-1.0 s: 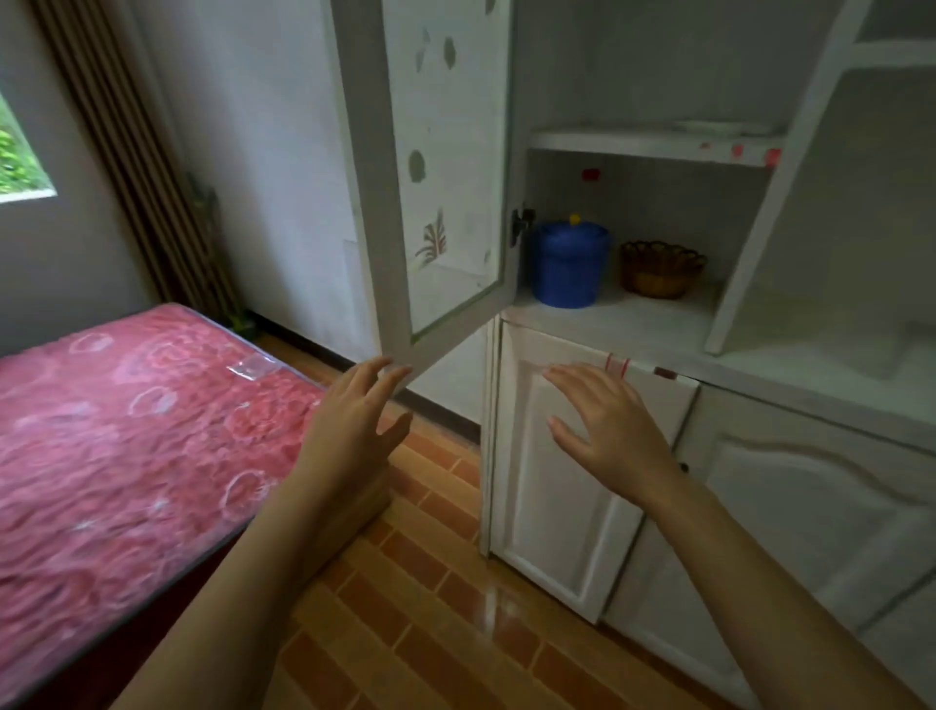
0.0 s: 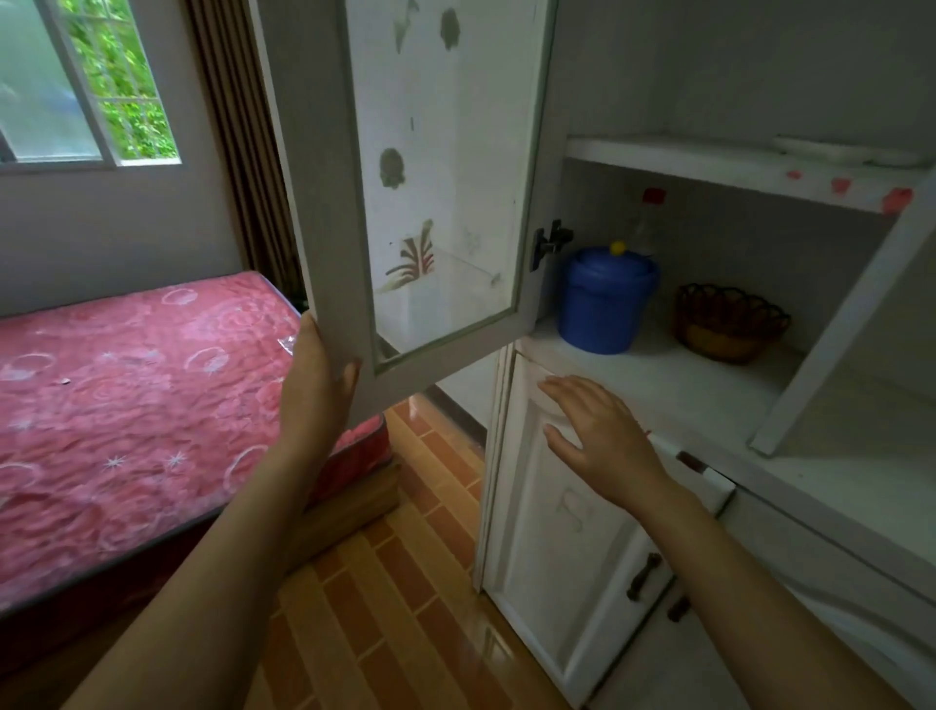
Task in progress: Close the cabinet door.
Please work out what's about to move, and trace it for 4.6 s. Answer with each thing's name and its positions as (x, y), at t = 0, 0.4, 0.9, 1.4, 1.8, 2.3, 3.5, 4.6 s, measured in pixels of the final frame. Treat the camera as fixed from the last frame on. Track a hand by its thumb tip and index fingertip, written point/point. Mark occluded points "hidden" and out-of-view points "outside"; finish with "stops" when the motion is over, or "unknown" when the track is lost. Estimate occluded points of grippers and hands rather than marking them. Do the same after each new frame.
white glass-paneled cabinet door: (436, 190) (494, 222) (586, 253) (724, 274) (746, 265) (746, 260) (740, 231) (730, 201)
left hand: (359, 357)/(328, 314) (400, 390)/(373, 346) (513, 432)/(480, 372) (687, 466)/(655, 371) (721, 466)/(686, 368) (750, 450)/(724, 362) (774, 376)/(791, 334) (879, 259)/(874, 168)
right hand: (542, 420)/(538, 374) (600, 455)/(592, 407) (683, 484)/(683, 429) (732, 495)/(732, 443) (754, 499)/(755, 446) (777, 511)/(775, 459) (782, 490)/(791, 437) (778, 415)/(824, 342)

